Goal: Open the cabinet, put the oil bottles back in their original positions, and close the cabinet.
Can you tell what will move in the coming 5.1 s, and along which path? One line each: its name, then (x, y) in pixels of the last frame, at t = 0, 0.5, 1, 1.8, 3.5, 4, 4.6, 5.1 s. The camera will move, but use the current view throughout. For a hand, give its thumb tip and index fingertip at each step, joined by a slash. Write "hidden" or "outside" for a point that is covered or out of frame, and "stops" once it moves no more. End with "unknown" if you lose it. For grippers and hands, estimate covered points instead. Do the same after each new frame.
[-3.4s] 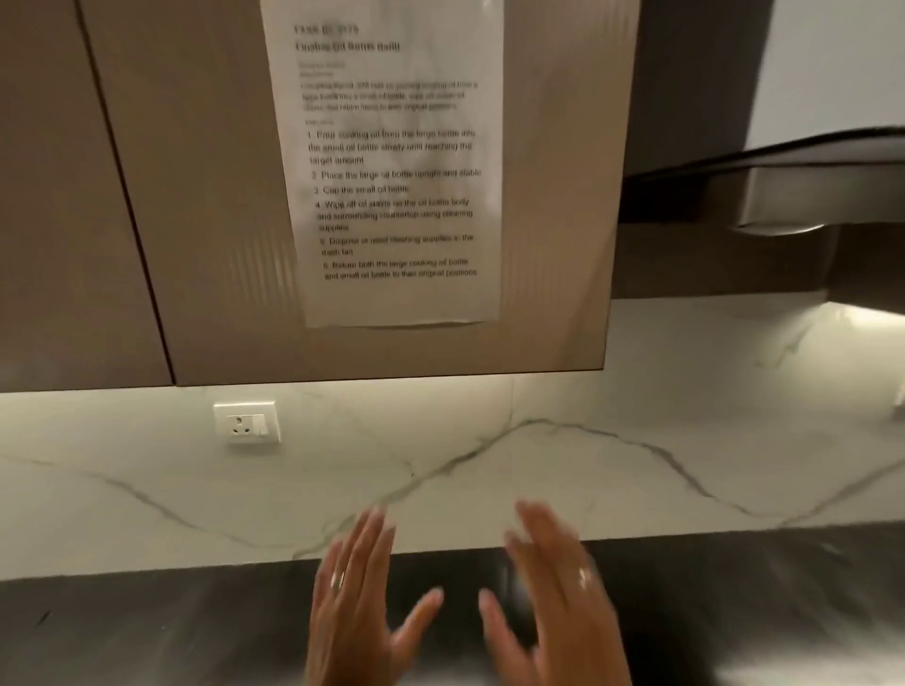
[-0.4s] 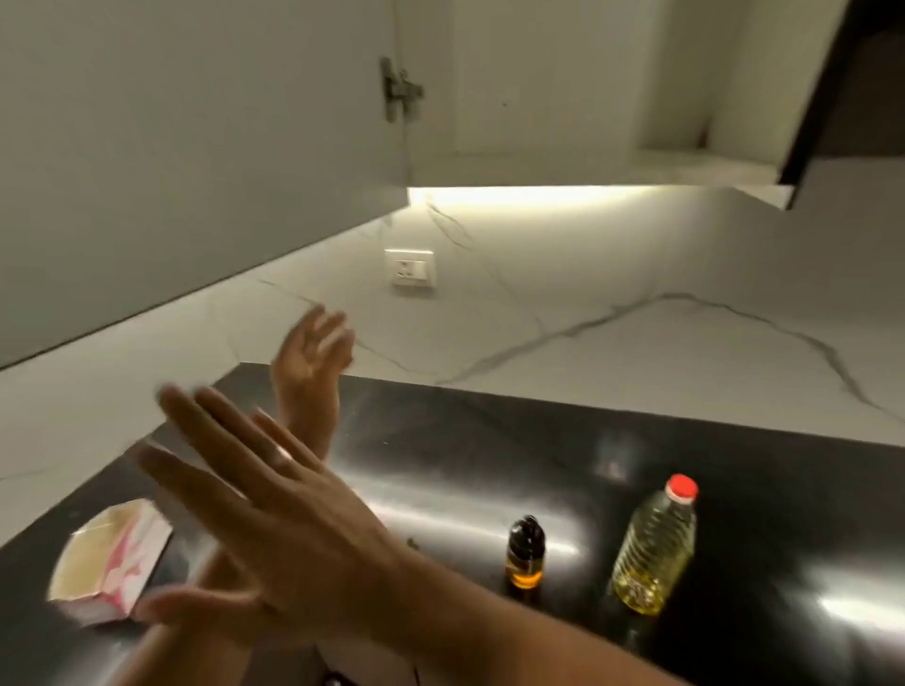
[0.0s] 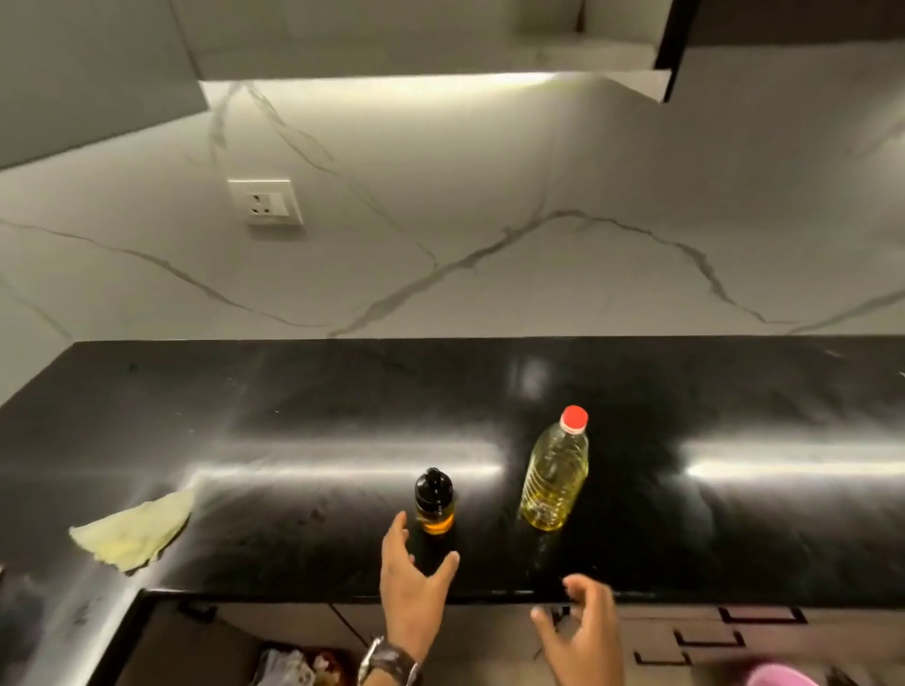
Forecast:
small oil bottle with black cap: (434, 502) (437, 494) (435, 472) outside outside outside hidden hidden
large oil bottle with red cap: (556, 472) (555, 468) (552, 442) outside hidden hidden hidden hidden
brown cabinet door with instruction sheet: (85, 74) (85, 74) (85, 74) (85, 74) hidden hidden outside outside
left hand: (458, 565)/(409, 518) (461, 514)/(433, 480) (464, 503)/(441, 454) outside unknown
right hand: (525, 612)/(551, 569) (519, 514)/(559, 482) (506, 503)/(552, 457) outside unknown

